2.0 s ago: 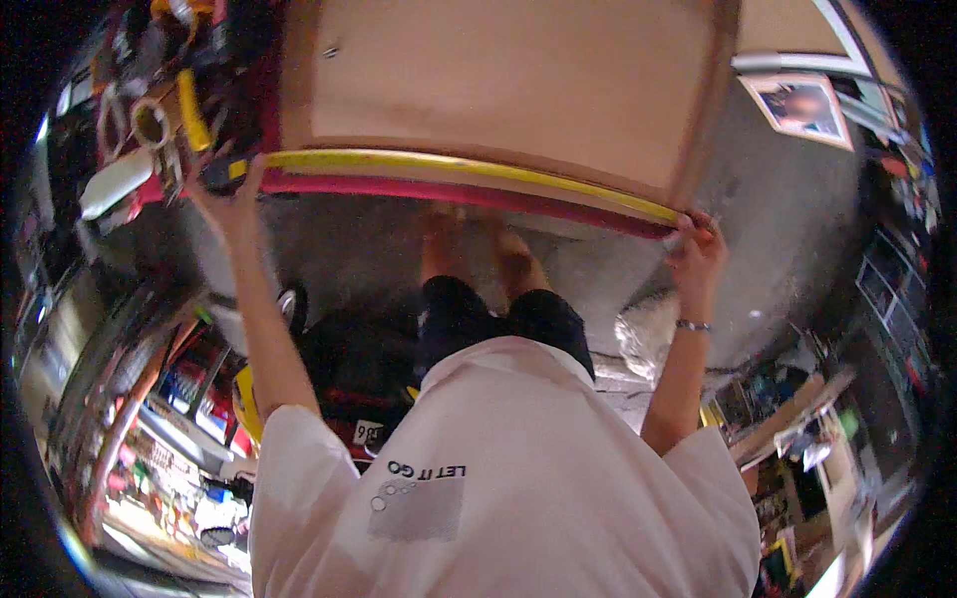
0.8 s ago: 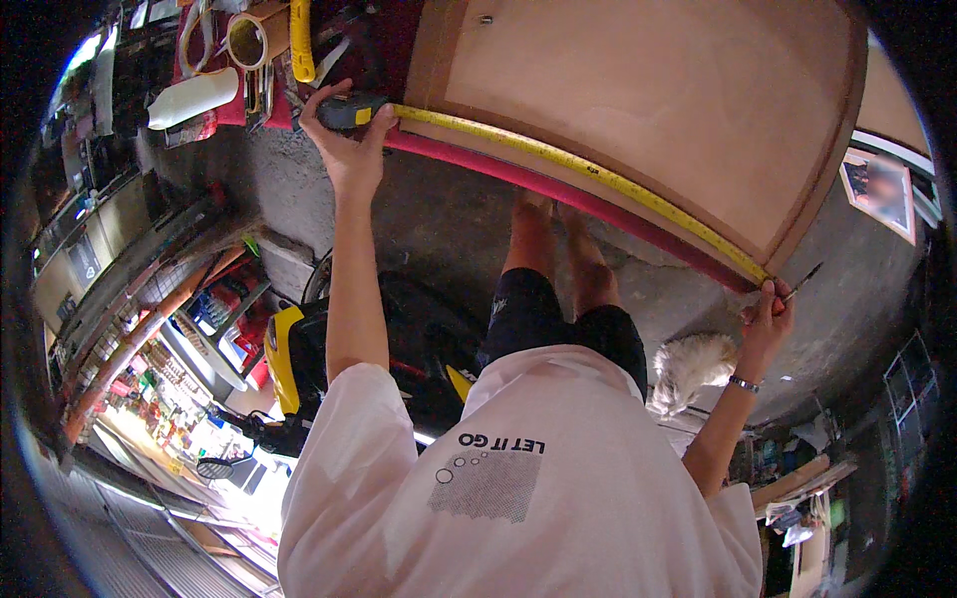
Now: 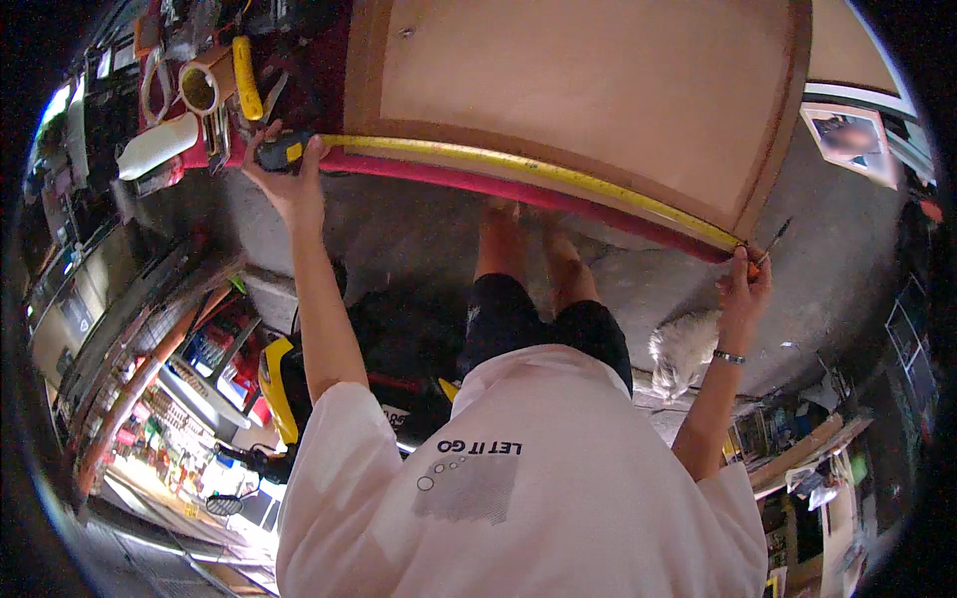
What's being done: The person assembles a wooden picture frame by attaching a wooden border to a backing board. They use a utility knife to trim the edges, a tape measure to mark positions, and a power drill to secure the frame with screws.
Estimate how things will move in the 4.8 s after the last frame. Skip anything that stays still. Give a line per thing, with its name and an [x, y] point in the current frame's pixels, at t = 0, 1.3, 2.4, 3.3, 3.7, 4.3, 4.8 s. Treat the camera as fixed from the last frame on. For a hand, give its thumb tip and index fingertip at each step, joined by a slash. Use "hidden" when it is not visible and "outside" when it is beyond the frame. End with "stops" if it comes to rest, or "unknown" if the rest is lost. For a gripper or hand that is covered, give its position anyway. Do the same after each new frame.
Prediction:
grey and yellow tape measure: [283, 151] [254, 132] [258, 91] stops
orange-handled screwdriver: [763, 257] [660, 73] outside [578, 20] [587, 131] [770, 194] [789, 201]
large wooden picture frame: [583, 75] [583, 75] [583, 75] [583, 75] [583, 75] [600, 19] [608, 2]
small metal hanger: [407, 31] [407, 31] hidden hidden [522, 131] hidden hidden
small metal hanger: hidden outside hidden hidden [544, 136] hidden hidden
left hand: [317, 136]/[265, 133] [293, 130]/[228, 109] [383, 56]/[379, 52] [494, 99]/[493, 91] [501, 95]/[534, 116] [370, 139]/[359, 126] [367, 126]/[360, 114]
right hand: [740, 250]/[742, 248] [624, 75]/[620, 65] outside [571, 36]/[574, 27] [568, 131]/[566, 108] [735, 181]/[749, 202] [761, 197]/[760, 199]

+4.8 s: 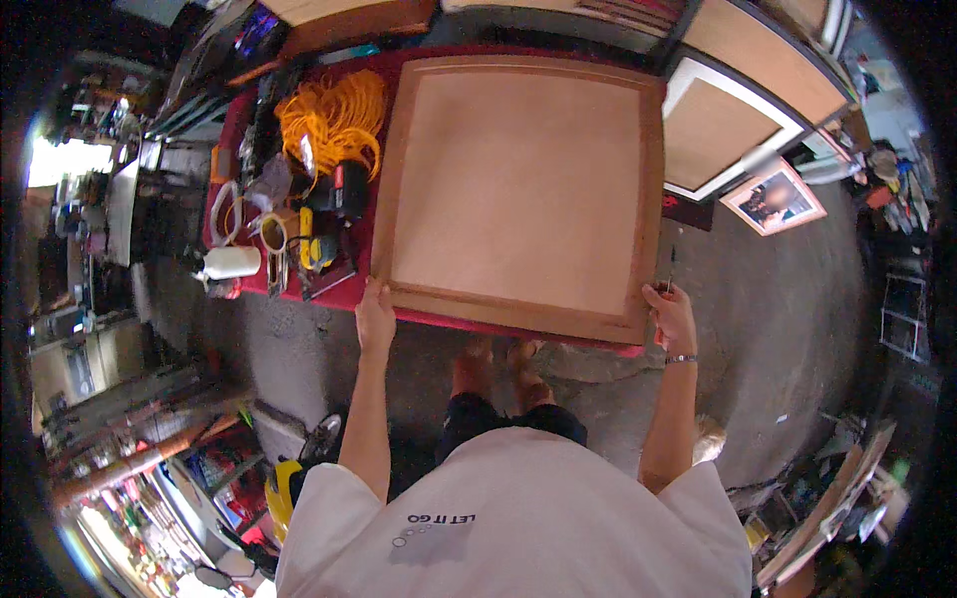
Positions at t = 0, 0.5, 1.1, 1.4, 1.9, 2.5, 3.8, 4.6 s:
grey and yellow tape measure: [320, 250] [320, 250] [320, 250] [320, 250] [320, 250] [317, 251] [324, 284] [325, 289]
orange-handled screwdriver: [670, 280] [668, 281] [664, 283] [660, 285] [656, 263] [630, 272] [671, 339] [668, 336]
large wooden picture frame: [519, 191] [378, 66] [318, 114] [499, 183] [517, 198] [510, 247] stops
left hand: [382, 287]/[377, 278] [349, 293]/[350, 294] [342, 311]/[344, 313] [367, 289]/[365, 289] [482, 226]/[480, 211] [327, 270]/[317, 234] [350, 287]/[312, 276] [351, 291]/[311, 284]
right hand: [645, 286]/[649, 289] [328, 337]/[405, 231] [165, 310]/[212, 188] [615, 296]/[636, 280] [642, 265]/[652, 267] [613, 273]/[618, 274] [649, 342]/[655, 342] [648, 339]/[656, 340]

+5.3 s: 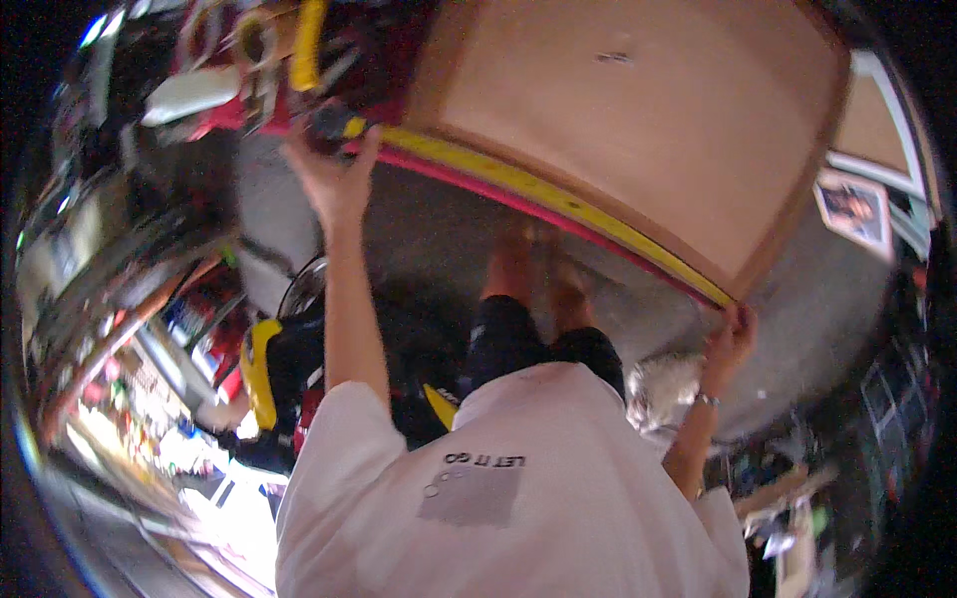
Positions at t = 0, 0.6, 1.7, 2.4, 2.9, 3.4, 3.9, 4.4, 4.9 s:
grey and yellow tape measure: [335, 126] [524, 174] [528, 174] [613, 161] [622, 165] [630, 168] [633, 167] [526, 91] [510, 68]
orange-handled screwdriver: [741, 329] [726, 347] [673, 305] [686, 300] [687, 297] [689, 299] [736, 301] [739, 118] [739, 118]
small metal hanger: [604, 57] [604, 57] [604, 57] [604, 57] [604, 57] [604, 57] [604, 57] [604, 57] [625, 72]
left hand: [386, 127]/[316, 110] [556, 184]/[510, 136] [568, 183]/[514, 138] [642, 184]/[600, 129] [643, 185]/[613, 130] [648, 188]/[618, 134] [649, 188]/[625, 135] [538, 118]/[524, 62] [621, 81]/[620, 64]
right hand: [730, 306]/[734, 303] [716, 340]/[737, 326] [659, 351]/[677, 314] [695, 358]/[697, 313] [700, 357]/[699, 312] [701, 349]/[698, 308] [747, 313]/[743, 297] [664, 107]/[670, 91] [650, 104]/[653, 93]

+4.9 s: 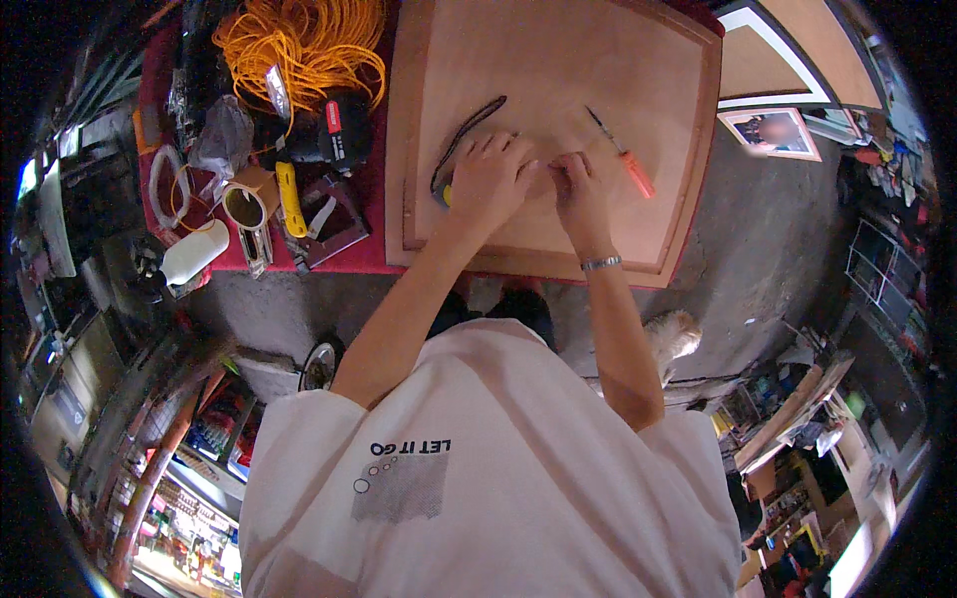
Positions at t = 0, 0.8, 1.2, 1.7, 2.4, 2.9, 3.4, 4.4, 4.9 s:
black and red cordless drill: [329, 133] [329, 133] [329, 133] [329, 133] [329, 133] [344, 118] [354, 77] [646, 261] [724, 314]
yellow utility knife: [290, 199] [290, 199] [290, 199] [290, 199] [290, 199] [290, 199] [315, 193] [321, 196] [313, 205]
small metal hanger: [528, 181] [567, 232] [571, 269] [493, 297] hidden hidden hidden hidden hidden
left hand: [530, 167]/[526, 151] [556, 231]/[561, 214] [557, 260]/[560, 250] [485, 283]/[491, 279] [286, 280]/[297, 265] [314, 232]/[318, 228] [354, 208]/[344, 188] [344, 214]/[339, 209] [542, 289]/[537, 283]
right hand: [556, 170]/[556, 163] [574, 251]/[576, 234] [581, 268]/[578, 263] [503, 291]/[500, 288] [294, 295]/[274, 291] [321, 154]/[310, 133] [331, 107]/[339, 100] [612, 305]/[618, 279] [702, 348]/[707, 334]

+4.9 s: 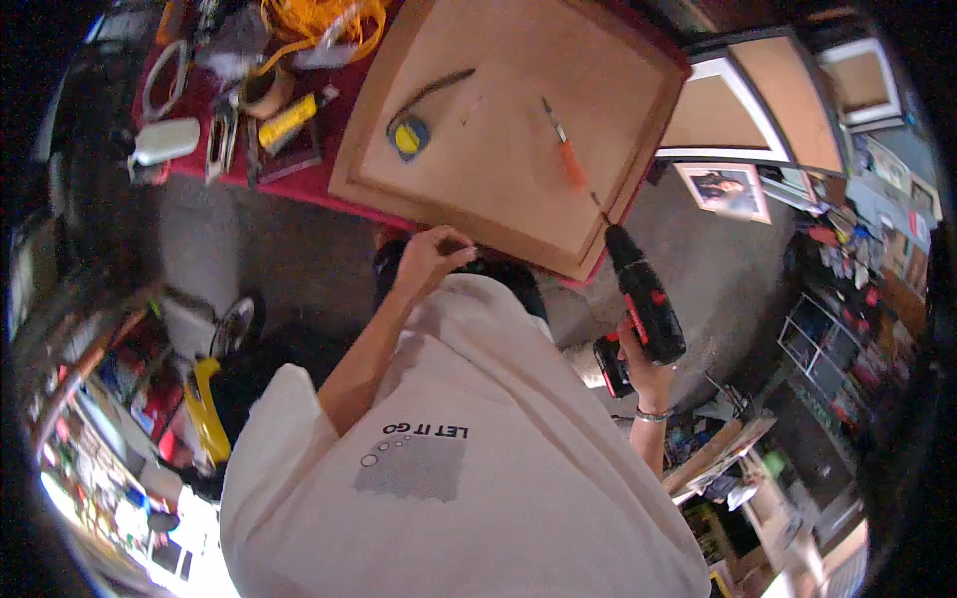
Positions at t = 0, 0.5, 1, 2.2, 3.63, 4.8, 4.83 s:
black and red cordless drill: [643, 306] [624, 329] [630, 319] [619, 301] [571, 301] [529, 204] [521, 202]
small metal hanger: hidden [536, 263] [533, 254] [532, 252] [541, 244] hidden hidden
left hand: [468, 251]/[464, 246] [535, 267]/[532, 264] [531, 257]/[521, 267] [534, 255]/[522, 264] [551, 232]/[575, 217] [445, 165]/[439, 155] [456, 157]/[454, 144]
right hand: [617, 333]/[624, 322] [622, 353]/[621, 327] [621, 353]/[626, 311] [623, 333]/[621, 303] [594, 325]/[599, 300] [548, 231]/[545, 187] [548, 230]/[544, 187]

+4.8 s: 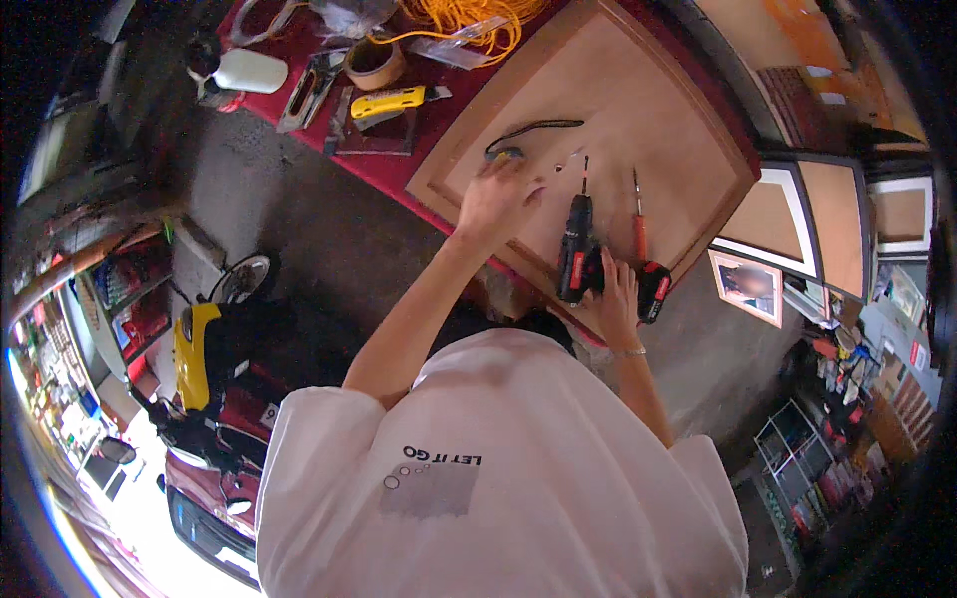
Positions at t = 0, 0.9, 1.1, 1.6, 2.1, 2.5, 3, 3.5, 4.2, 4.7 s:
grey and yellow tape measure: [507, 155] [507, 155] [507, 155] [507, 155] [507, 155] [502, 146] [752, 200] [678, 311] [720, 230] [665, 56]
orange-handled screwdriver: [640, 218] [640, 218] [640, 218] [640, 218] [640, 218] [640, 218] [640, 218] [623, 218] [746, 225] [749, 204]
small metal hanger: [558, 167] [559, 211] [612, 256] [704, 344] hidden hidden hidden [623, 138] stops
left hand: [536, 196]/[537, 183] [551, 206]/[555, 203] [605, 251]/[607, 245] [702, 345]/[705, 338] [615, 337]/[611, 330] [618, 285]/[615, 278] [634, 146]/[626, 137] [674, 333]/[644, 283] [731, 233]/[701, 207] [673, 70]/[666, 36]
right hand: [594, 287]/[605, 247] [596, 199]/[600, 196] [620, 270]/[629, 264] [710, 348]/[718, 342] [610, 281]/[617, 257] [496, 149]/[489, 124] [737, 205]/[746, 179] [607, 215]/[615, 185] [732, 234]/[733, 226] [736, 186]/[736, 192]

